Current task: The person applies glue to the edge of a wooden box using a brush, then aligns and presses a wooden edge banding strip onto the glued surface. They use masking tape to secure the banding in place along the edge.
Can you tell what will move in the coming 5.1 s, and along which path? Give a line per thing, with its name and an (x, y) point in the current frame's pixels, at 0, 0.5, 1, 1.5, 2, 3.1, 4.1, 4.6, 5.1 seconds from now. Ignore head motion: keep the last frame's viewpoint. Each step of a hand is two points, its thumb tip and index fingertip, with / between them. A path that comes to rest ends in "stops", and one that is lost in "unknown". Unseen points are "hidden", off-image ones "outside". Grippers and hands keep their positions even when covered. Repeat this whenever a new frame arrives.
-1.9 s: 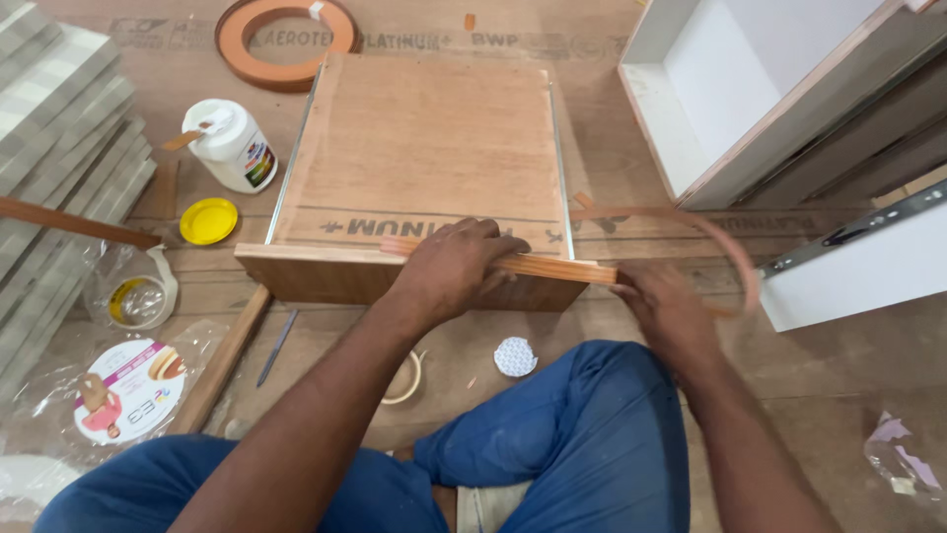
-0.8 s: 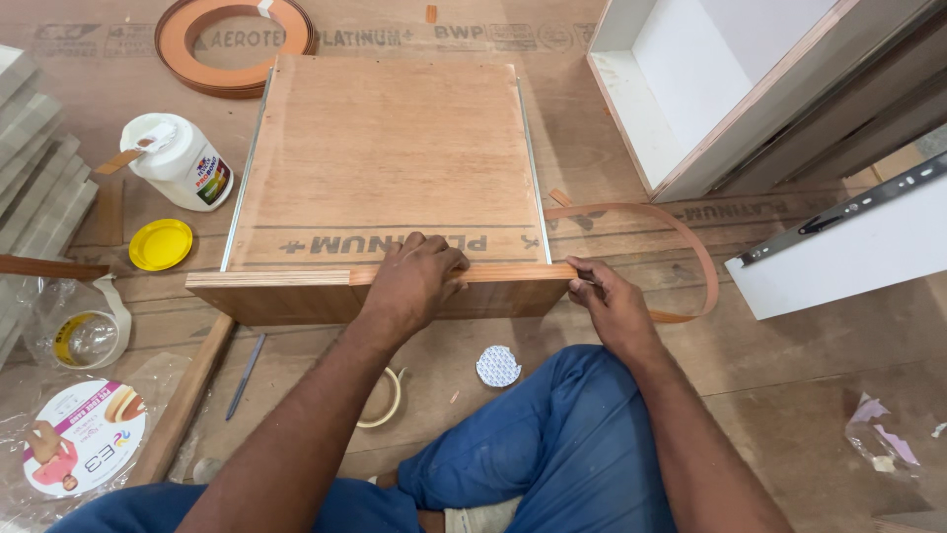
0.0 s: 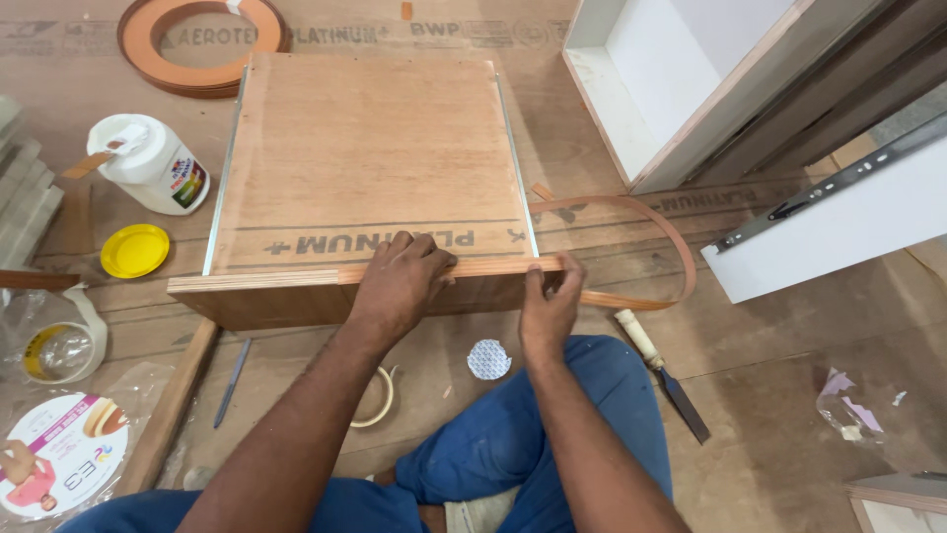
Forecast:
loose curled edge banding strip: (688, 259) (692, 261) (689, 257) (681, 263) (681, 268) (713, 255) (731, 248) (695, 282) (696, 260)
blue pen: (231, 383) (231, 383) (231, 383) (231, 383) (231, 383) hidden (366, 325) (366, 319) (361, 319)
left hand: (449, 282)/(449, 263) (443, 283)/(445, 264) (437, 290)/(448, 263) (408, 322)/(394, 267) (394, 330)/(389, 267) (254, 286)/(242, 285) (352, 330)/(356, 281) stops
right hand: (535, 265)/(559, 252) (548, 271)/(561, 256) (538, 266)/(569, 255) (533, 270)/(561, 253) (516, 274)/(593, 256) (390, 341)/(377, 280) (394, 343)/(384, 277) (494, 333)/(505, 267) (547, 285)/(567, 250)

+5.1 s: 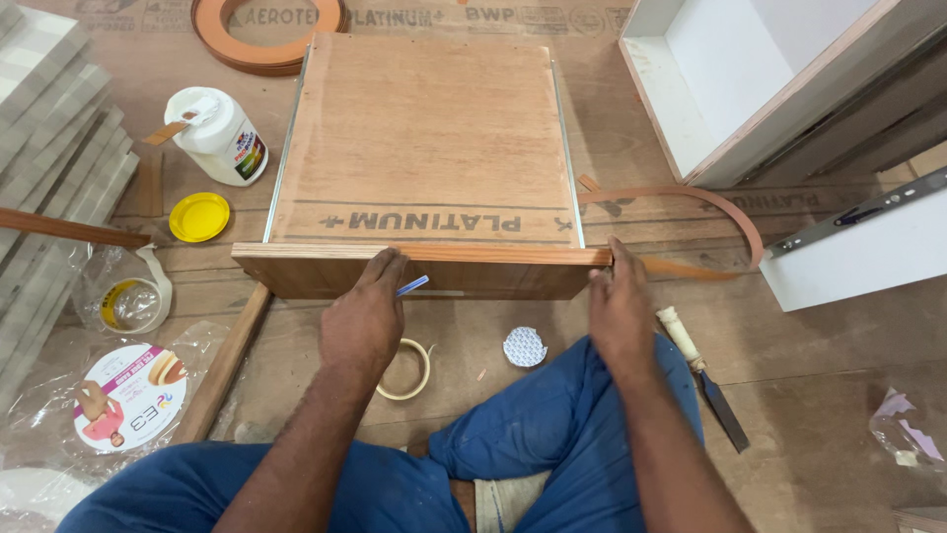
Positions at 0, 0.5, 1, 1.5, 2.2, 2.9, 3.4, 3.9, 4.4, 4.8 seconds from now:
loose curled edge banding strip: (756, 249) (737, 252) (731, 246) (728, 251) (729, 249) (737, 254) (760, 254) (768, 251) (777, 243) (775, 246)
blue pen: (405, 289) (407, 281) (429, 293) (440, 290) (442, 293) (441, 288) (438, 282) (362, 259) (373, 267) (368, 264)
left hand: (393, 293)/(400, 254) (399, 286)/(405, 258) (417, 300)/(404, 248) (421, 304)/(427, 247) (429, 307)/(428, 248) (420, 307)/(426, 245) (427, 299)/(425, 251) (373, 240)/(369, 230) (382, 253)/(381, 241) (380, 251)/(376, 242)
right hand: (591, 268)/(615, 234) (609, 269)/(605, 252) (610, 262)/(600, 251) (560, 297)/(570, 247) (560, 299)/(570, 246) (520, 292)/(550, 240) (467, 306)/(437, 246) (462, 317)/(441, 248) stops

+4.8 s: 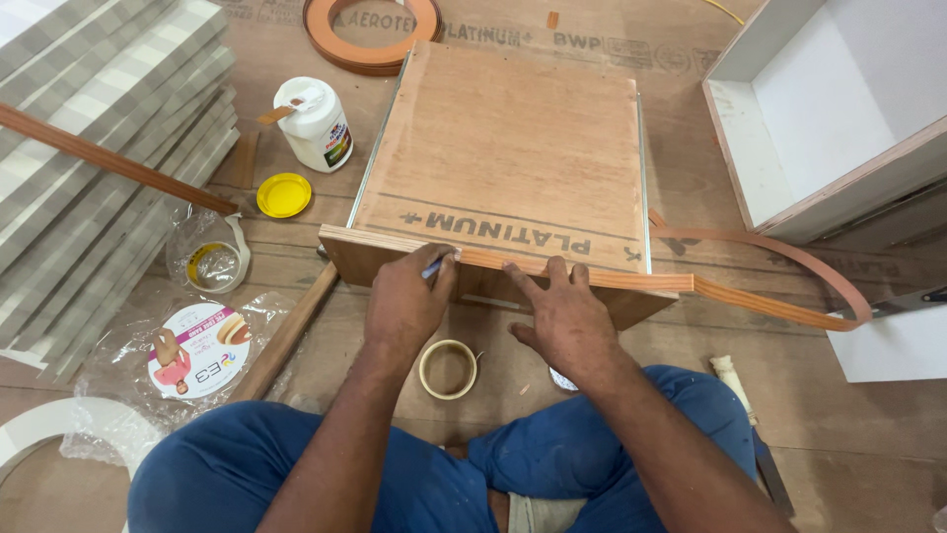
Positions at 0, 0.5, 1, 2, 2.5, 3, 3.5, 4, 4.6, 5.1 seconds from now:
loose curled edge banding strip: (861, 311) (868, 304) (891, 307) (817, 277) stops
blue pen: (434, 268) (402, 274) (397, 294) (362, 317) stops
flat brown glue spreader strip: (277, 114) (277, 114) (277, 114) (282, 98) (260, 97) (264, 126) (282, 130) (429, 250) (450, 269) (460, 276)
left hand: (453, 257)/(449, 248) (414, 275)/(399, 287) (404, 312)/(407, 300) (271, 101)/(257, 99) (243, 98)/(246, 102) (247, 129)/(247, 131) (274, 134)/(274, 130) (412, 268)/(416, 256) (449, 296)/(433, 267) (457, 309)/(446, 275)
right hand: (513, 335)/(505, 259) (513, 324)/(505, 260) (669, 282)/(662, 257) (668, 373)/(681, 358) (649, 360)/(682, 328) (624, 308)/(634, 297) (615, 307)/(638, 299) (599, 317)/(624, 311) (784, 237)/(704, 183) (824, 256)/(710, 205)

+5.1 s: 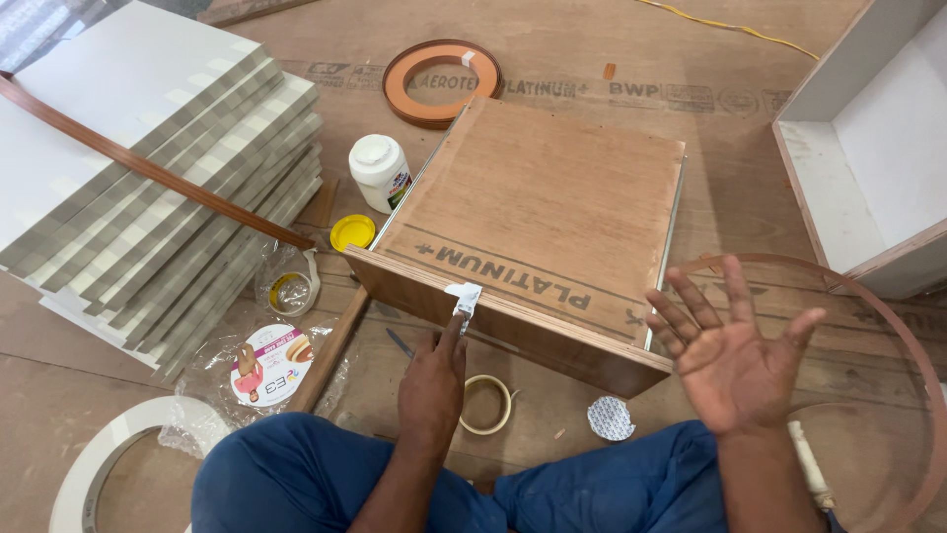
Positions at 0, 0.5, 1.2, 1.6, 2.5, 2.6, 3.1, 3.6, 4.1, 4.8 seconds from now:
flat brown glue spreader strip: (463, 315) (431, 306) (495, 344) (465, 313) (492, 318) (529, 332) (576, 365) (552, 330) (578, 358) (529, 341)
left hand: (464, 346)/(458, 314) (427, 329)/(425, 307) (488, 371)/(485, 343) (457, 337)/(458, 311) (486, 344)/(484, 318) (518, 365)/(521, 331) (561, 400)/(565, 367) (542, 358)/(543, 334) (568, 393)/(570, 355) (528, 375)/(524, 339)
right hand: (821, 315)/(721, 254) (836, 346)/(761, 302) (811, 340)/(739, 300) (810, 342)/(740, 301) (817, 343)/(751, 303) (819, 344)/(751, 304) (826, 346)/(755, 304) (831, 345)/(757, 303) (637, 388)/(651, 359) (625, 376)/(655, 370)

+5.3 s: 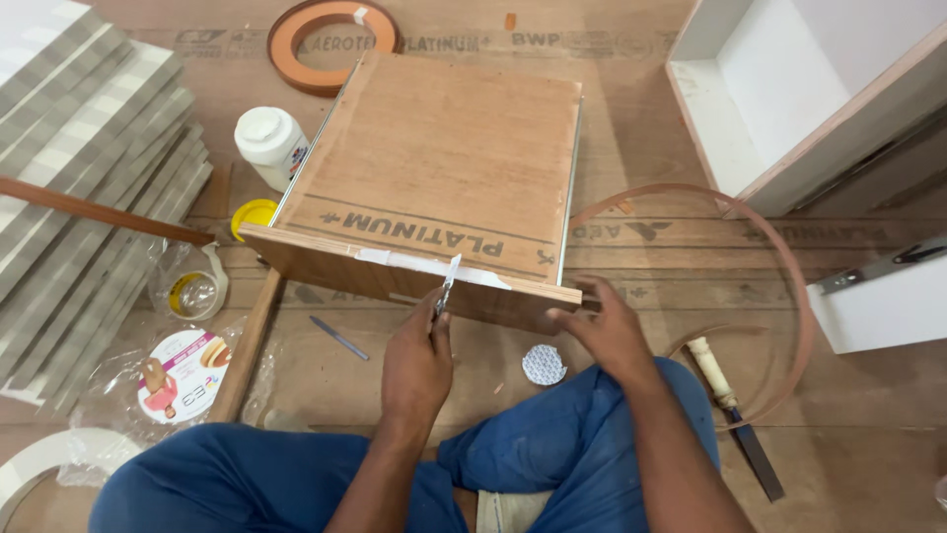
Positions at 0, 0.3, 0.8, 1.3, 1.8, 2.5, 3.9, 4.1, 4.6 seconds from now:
flat brown glue spreader strip: (444, 293) (513, 312) (496, 299) (545, 308) (560, 307) (537, 307) (405, 269) (444, 309) (470, 294)
left hand: (445, 315)/(441, 289) (500, 338)/(501, 309) (501, 336)/(491, 305) (551, 342)/(541, 308) (564, 336)/(550, 306) (538, 338)/(532, 304) (410, 295)/(400, 269) (430, 344)/(429, 308) (459, 333)/(457, 299)
right hand: (552, 311)/(572, 279) (605, 286)/(606, 273) (630, 275)/(625, 267) (643, 276)/(634, 267) (665, 274)/(650, 264) (668, 274)/(653, 264) (660, 275)/(646, 270) stops

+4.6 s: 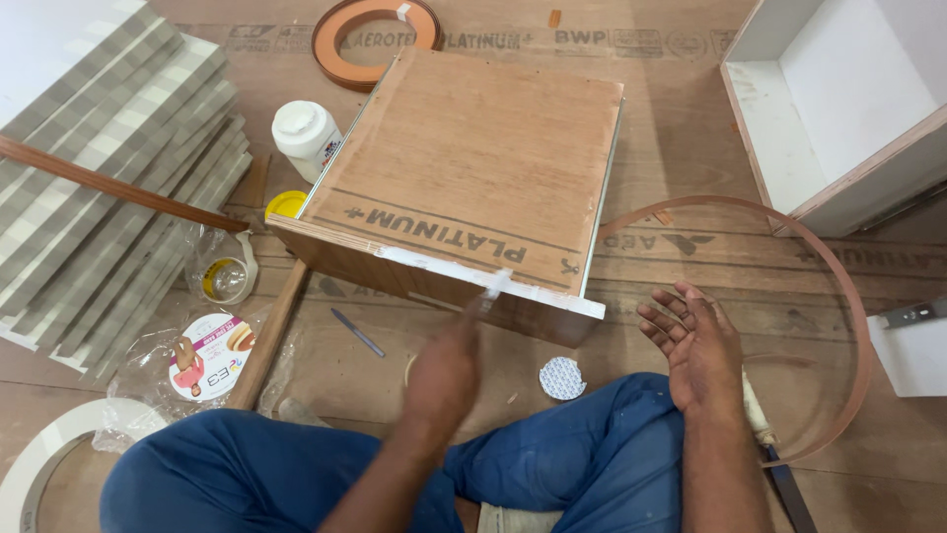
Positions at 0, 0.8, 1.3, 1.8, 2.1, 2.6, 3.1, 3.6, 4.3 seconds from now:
flat brown glue spreader strip: (490, 298) (456, 292) (501, 292) (545, 304) (554, 318) (559, 321) (576, 338) (612, 358) (587, 328)
left hand: (475, 337)/(477, 301) (453, 329)/(449, 301) (489, 319)/(491, 293) (535, 334)/(533, 304) (554, 352)/(547, 314) (556, 348)/(552, 314) (561, 342)/(574, 329) (567, 370)/(567, 351) (493, 371)/(486, 351)
right hand: (692, 295)/(679, 286) (698, 294)/(681, 285) (696, 293)/(679, 285) (696, 292)/(678, 285) (698, 294)/(682, 284) (699, 288)/(681, 279) (654, 329)/(640, 326) (591, 372)/(579, 359) (574, 336)/(566, 334)

